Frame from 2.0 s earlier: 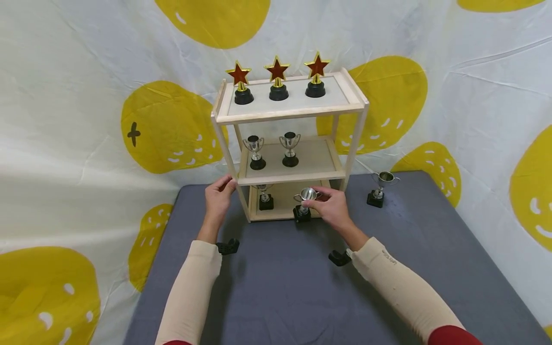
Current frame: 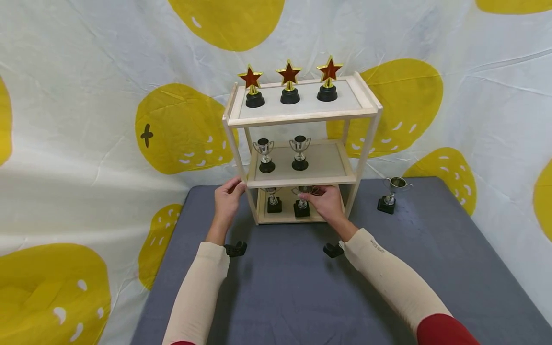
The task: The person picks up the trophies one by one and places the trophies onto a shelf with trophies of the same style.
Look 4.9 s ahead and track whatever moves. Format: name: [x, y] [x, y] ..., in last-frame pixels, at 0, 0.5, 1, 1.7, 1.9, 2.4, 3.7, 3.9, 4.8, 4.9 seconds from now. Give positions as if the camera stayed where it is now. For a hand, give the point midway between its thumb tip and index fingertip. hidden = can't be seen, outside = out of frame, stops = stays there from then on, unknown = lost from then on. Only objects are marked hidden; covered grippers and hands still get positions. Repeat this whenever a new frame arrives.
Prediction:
right hand: [307, 192] [308, 186] [309, 181] [306, 177] [305, 177] [305, 178] [305, 182] [310, 187] [344, 210] [348, 211]

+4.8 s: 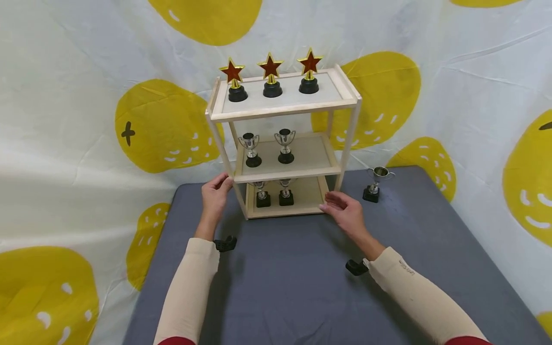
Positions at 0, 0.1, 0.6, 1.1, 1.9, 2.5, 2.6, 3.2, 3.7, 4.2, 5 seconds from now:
right hand: [330, 201] [334, 202] [349, 203] [359, 198] [374, 187] [383, 181] [385, 180] [393, 171] [392, 170] [382, 170] [383, 170]

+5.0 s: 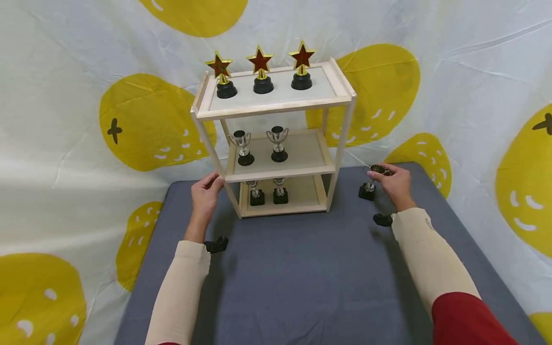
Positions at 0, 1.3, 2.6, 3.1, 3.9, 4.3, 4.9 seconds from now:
small silver cup trophy with square black base: [372, 183] [369, 185] [366, 191] [365, 193] [362, 198] [359, 201] [357, 203]
right hand: [380, 168] [378, 170] [375, 177] [373, 179] [369, 184] [367, 185] [364, 189]

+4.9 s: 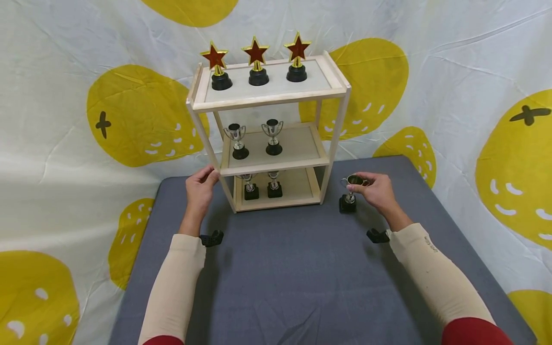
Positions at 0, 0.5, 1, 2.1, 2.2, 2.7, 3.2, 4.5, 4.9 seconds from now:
small silver cup trophy with square black base: [350, 195] [349, 197] [346, 199] [336, 203] [335, 204] [324, 205] [315, 205] [302, 197] [297, 194]
right hand: [357, 181] [355, 183] [351, 186] [340, 190] [339, 191] [329, 193] [320, 194] [305, 185] [302, 181]

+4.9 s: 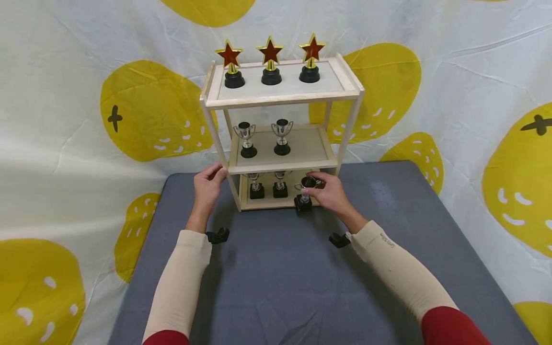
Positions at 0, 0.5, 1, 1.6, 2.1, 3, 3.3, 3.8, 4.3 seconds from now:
right hand: [309, 182] [308, 180] [307, 177] [309, 173] [311, 169] [311, 165] stops

